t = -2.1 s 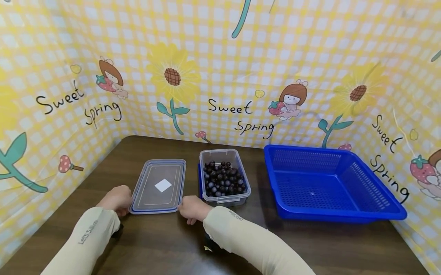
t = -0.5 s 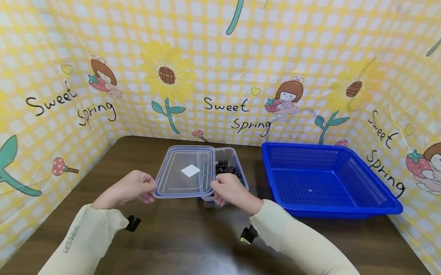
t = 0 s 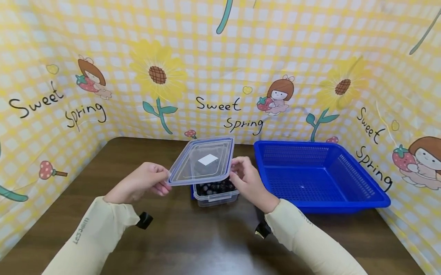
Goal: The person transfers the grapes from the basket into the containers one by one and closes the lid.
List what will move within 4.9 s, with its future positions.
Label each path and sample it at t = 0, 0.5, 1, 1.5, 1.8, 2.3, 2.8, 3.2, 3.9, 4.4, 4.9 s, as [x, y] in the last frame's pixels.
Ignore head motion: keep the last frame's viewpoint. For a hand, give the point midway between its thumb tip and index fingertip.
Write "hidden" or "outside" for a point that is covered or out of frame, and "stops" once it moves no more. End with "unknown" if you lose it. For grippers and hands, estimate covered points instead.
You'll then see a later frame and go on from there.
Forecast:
clear plastic lid with blue seal: [203, 161] [209, 159] [210, 156] [213, 142] [214, 142] [218, 163] [212, 165] [212, 162] [211, 157] [212, 164] [213, 166]
left hand: [166, 179] [169, 172] [176, 157] [178, 144] [177, 141] [185, 151] [182, 154] [184, 156] [187, 158] [189, 165] [191, 169]
right hand: [223, 168] [229, 158] [233, 154] [235, 141] [236, 135] [228, 138] [226, 155] [224, 157] [221, 157] [224, 168] [228, 167]

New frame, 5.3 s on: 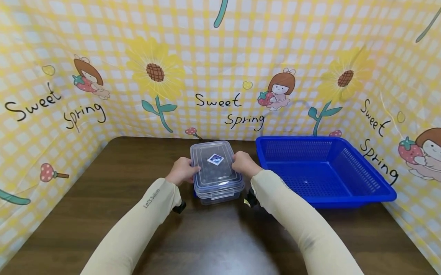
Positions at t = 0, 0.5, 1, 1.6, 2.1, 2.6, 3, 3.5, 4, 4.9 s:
clear plastic lid with blue seal: [215, 165] [215, 166] [215, 167] [216, 169] [211, 171] [200, 172] stops
clear container of grapes with blue latches: [217, 176] [217, 176] [217, 176] [217, 177] [211, 178] [200, 180] stops
left hand: [192, 169] [193, 169] [193, 170] [192, 173] [187, 172] [176, 173] stops
right hand: [230, 165] [229, 166] [229, 167] [228, 171] [224, 175] [211, 178] [209, 172] [216, 172] stops

